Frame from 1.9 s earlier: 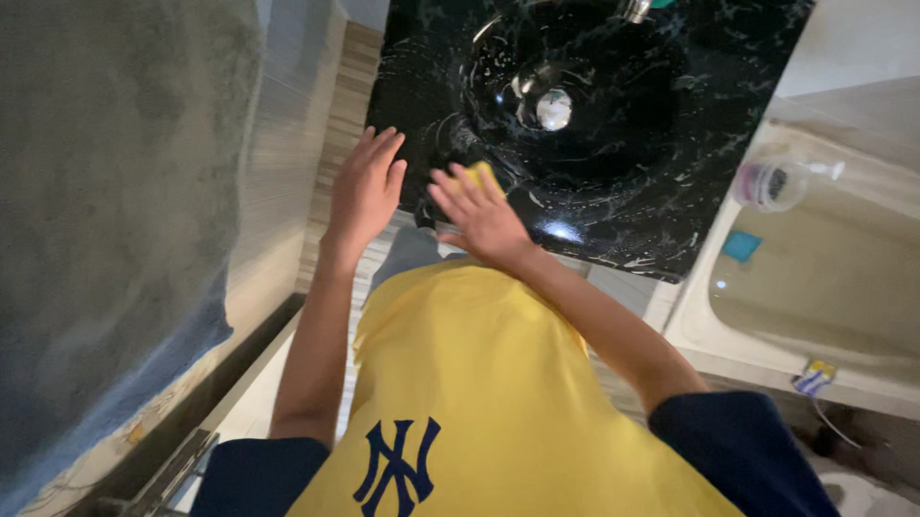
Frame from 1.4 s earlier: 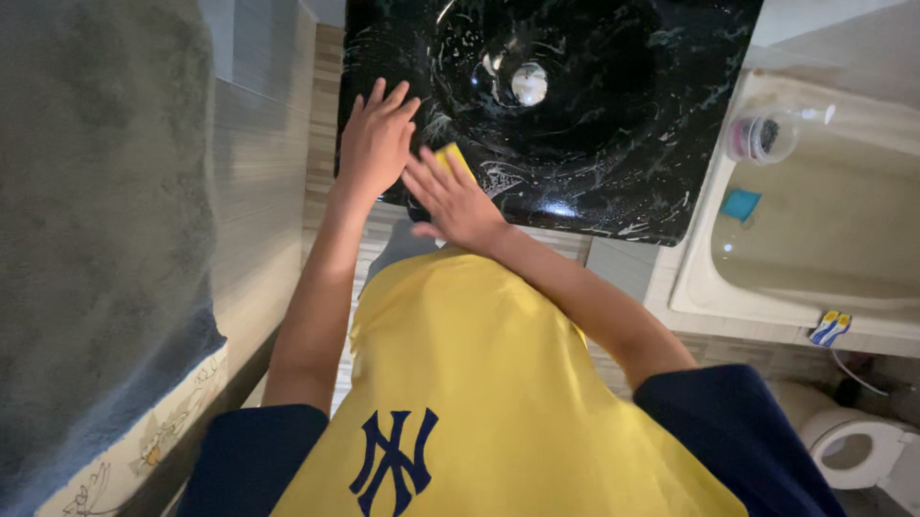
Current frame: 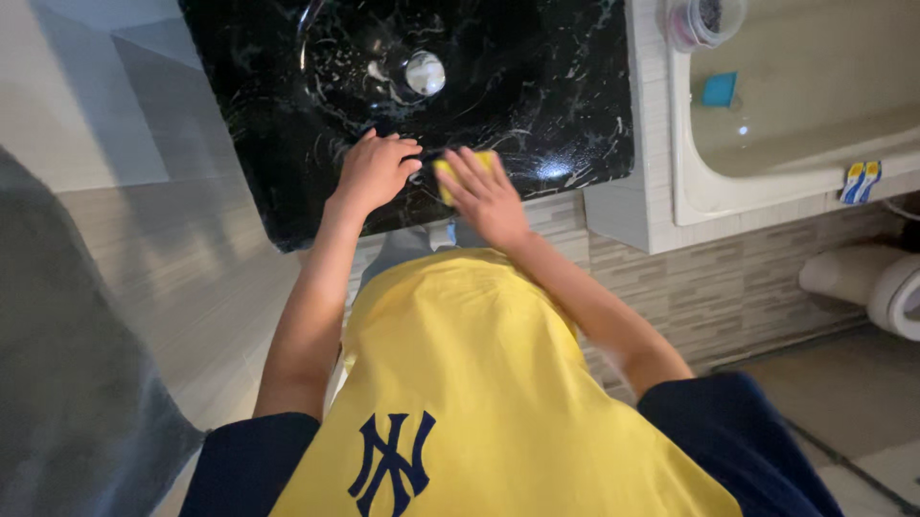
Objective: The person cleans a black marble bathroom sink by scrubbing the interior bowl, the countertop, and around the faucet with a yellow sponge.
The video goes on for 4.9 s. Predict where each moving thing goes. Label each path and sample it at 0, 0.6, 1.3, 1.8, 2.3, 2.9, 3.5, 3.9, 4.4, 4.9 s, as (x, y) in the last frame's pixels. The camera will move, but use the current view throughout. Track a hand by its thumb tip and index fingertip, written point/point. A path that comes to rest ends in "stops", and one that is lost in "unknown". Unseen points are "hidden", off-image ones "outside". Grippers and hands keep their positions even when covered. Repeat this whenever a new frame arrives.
yellow sponge: (464, 175) (497, 181) (528, 180) (491, 208) (510, 145) (506, 115) (528, 77) (565, 13) (565, 3) outside
left hand: (417, 163)/(418, 149) (462, 164)/(451, 123) (464, 165)/(447, 119) (461, 164)/(446, 117) (460, 156)/(469, 110) (459, 156)/(464, 123) (458, 154)/(459, 122) (465, 148)/(472, 113) (434, 158)/(440, 129) (437, 160)/(433, 118)
right hand: (457, 202)/(441, 167) (496, 213)/(480, 172) (493, 207)/(538, 165) (523, 177)/(487, 164) (469, 173)/(517, 132) (460, 146)/(501, 95) (476, 110)/(520, 54) (505, 41)/outside (504, 36)/outside (486, 2)/outside

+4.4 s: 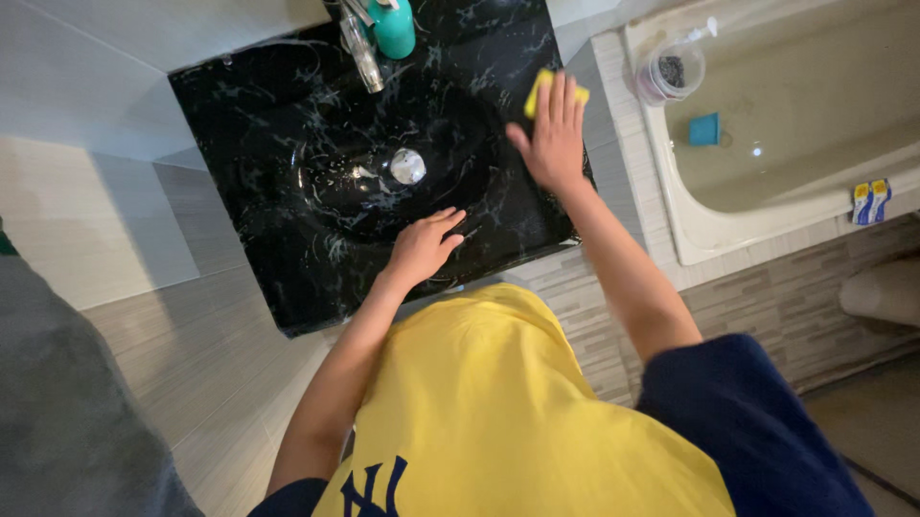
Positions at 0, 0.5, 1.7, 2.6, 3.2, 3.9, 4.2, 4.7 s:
yellow sponge: (555, 98) (529, 61) (526, 9) (459, 202) (443, 225) (430, 208) (365, 187) (350, 170)
left hand: (459, 238)/(462, 212) (462, 238)/(455, 203) (455, 239)/(452, 209) (423, 256)/(424, 229) (409, 259)/(403, 236) (370, 246)/(354, 220) (368, 244)/(354, 221) (342, 229)/(319, 202)
right hand: (507, 129)/(547, 79) (488, 106)/(520, 42) (478, 48)/outside (476, 208)/(468, 199) (451, 226)/(447, 228) (446, 210)/(432, 209) (381, 205)/(361, 182) (353, 187)/(347, 175)

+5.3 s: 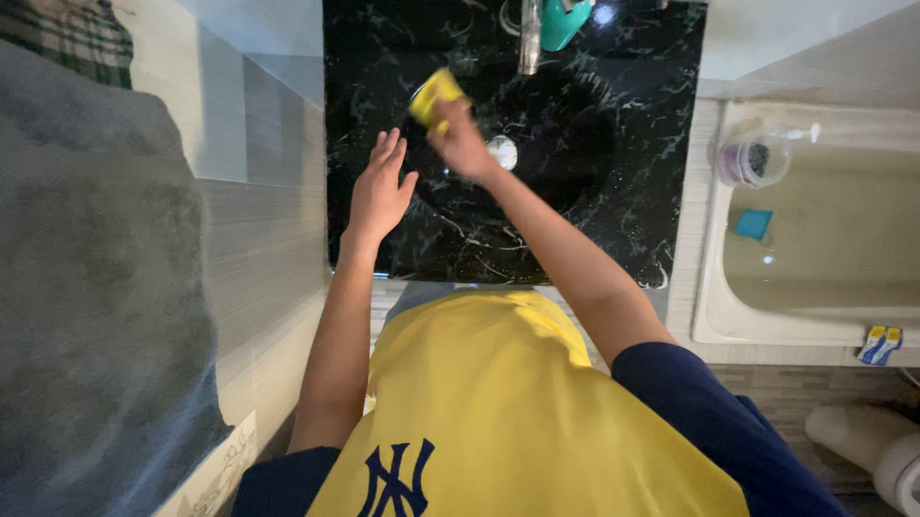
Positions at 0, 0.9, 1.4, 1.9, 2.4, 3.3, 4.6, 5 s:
yellow sponge: (437, 101) (534, 85) (552, 95) (491, 74) (440, 59) (392, 11) (335, 30) (383, 101)
left hand: (414, 174)/(401, 138) (418, 174)/(404, 137) (420, 173)/(408, 137) (421, 171)/(410, 136) (445, 121)/(438, 75) (417, 43)/(401, 9) (383, 58)/(342, 20) (419, 137)/(384, 92)
right hand: (433, 134)/(439, 98) (498, 107)/(546, 75) (519, 117)/(564, 83) (476, 117)/(499, 56) (465, 87)/(465, 43) (496, 180)/(494, 153) (448, 208)/(445, 175) (451, 207)/(446, 177)

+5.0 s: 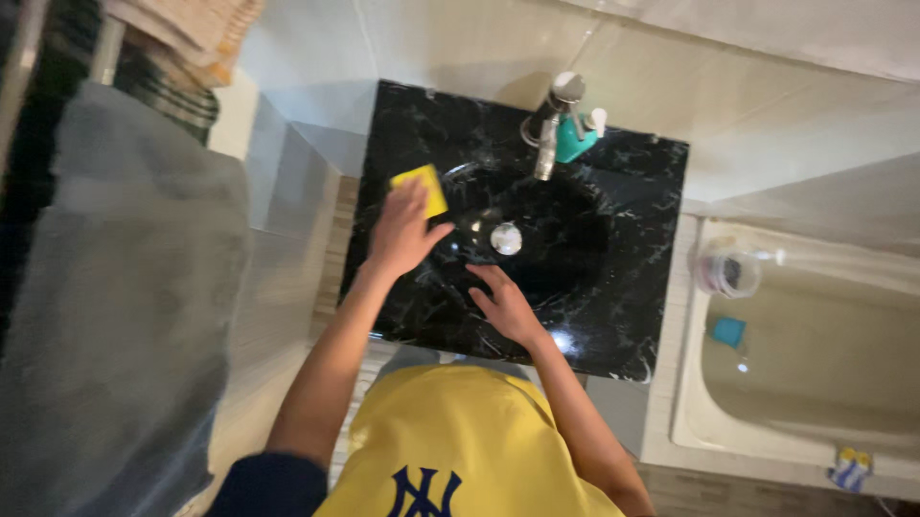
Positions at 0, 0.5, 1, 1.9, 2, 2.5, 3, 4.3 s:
yellow sponge: (420, 192) (417, 184) (386, 202) (401, 244) (398, 241) (395, 282) (395, 313) (427, 334)
left hand: (448, 227)/(421, 184) (450, 216)/(422, 174) (422, 234)/(391, 194) (408, 277)/(403, 241) (381, 283)/(373, 252) (326, 314)/(322, 294) (333, 297)/(327, 281) (344, 283)/(335, 264)
right hand: (471, 293)/(469, 265) (467, 292)/(460, 270) (471, 291)/(466, 268) (423, 263)/(419, 222) (392, 272)/(390, 226) (379, 336)/(378, 281) (391, 369)/(377, 316) (436, 392)/(406, 351)

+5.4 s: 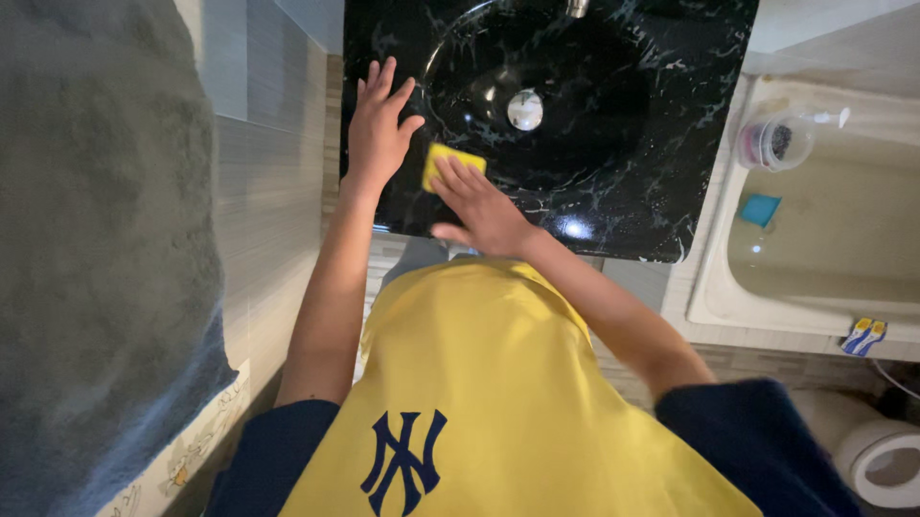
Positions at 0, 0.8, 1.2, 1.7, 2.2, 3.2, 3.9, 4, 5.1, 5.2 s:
yellow sponge: (453, 169) (484, 113) (437, 77) (451, 47) (461, 13) outside outside outside (422, 19) (399, 23)
left hand: (421, 119)/(412, 82) (412, 120)/(412, 87) (398, 117)/(411, 88) (402, 116)/(407, 84) (400, 116)/(406, 83) (403, 104)/(399, 61) (481, 5)/outside outside (477, 82)/(436, 17) (459, 79)/(416, 19)
right hand: (435, 233)/(436, 176) (455, 138)/(476, 99) (428, 128)/(429, 85) (440, 113)/(447, 54) (436, 87)/(446, 15) (431, 28)/outside (547, 150)/(552, 122) (553, 158)/(557, 132) (567, 146)/(570, 122) (569, 146)/(572, 123)

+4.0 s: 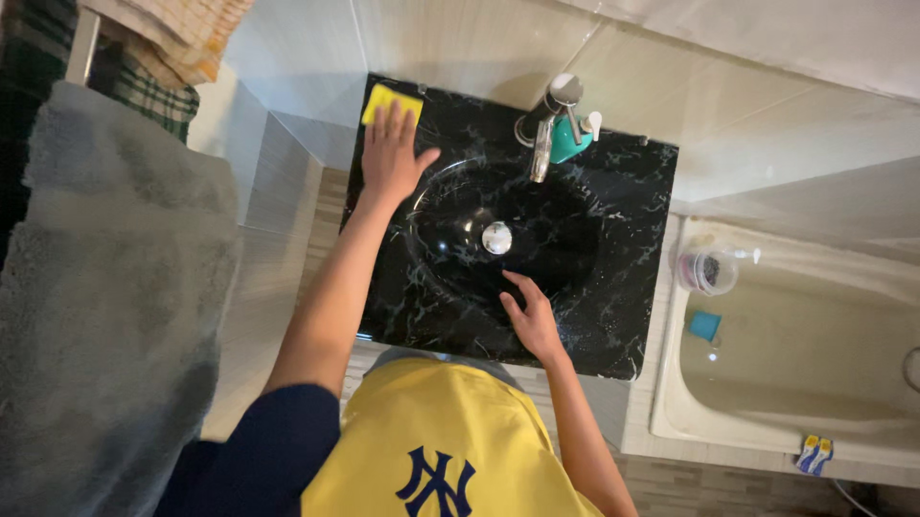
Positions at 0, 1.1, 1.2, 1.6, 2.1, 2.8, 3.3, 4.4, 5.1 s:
yellow sponge: (392, 109) (395, 184) (375, 186) (443, 176) (479, 209) (474, 235) (453, 222) (558, 238) (524, 243)
left hand: (439, 153)/(411, 109) (440, 230)/(407, 181) (425, 227)/(390, 182) (472, 235)/(452, 183) (497, 259)/(484, 209) (491, 280)/(475, 255) (477, 257)/(461, 244) (444, 249)/(436, 221) (453, 259)/(445, 225)
right hand: (503, 296)/(507, 272) (516, 284)/(519, 263) (518, 284)/(520, 264) (501, 280)/(502, 259) (516, 282)/(517, 261) (534, 295)/(533, 273) (528, 295)/(525, 274) (553, 264)/(547, 232) (524, 270)/(532, 270)

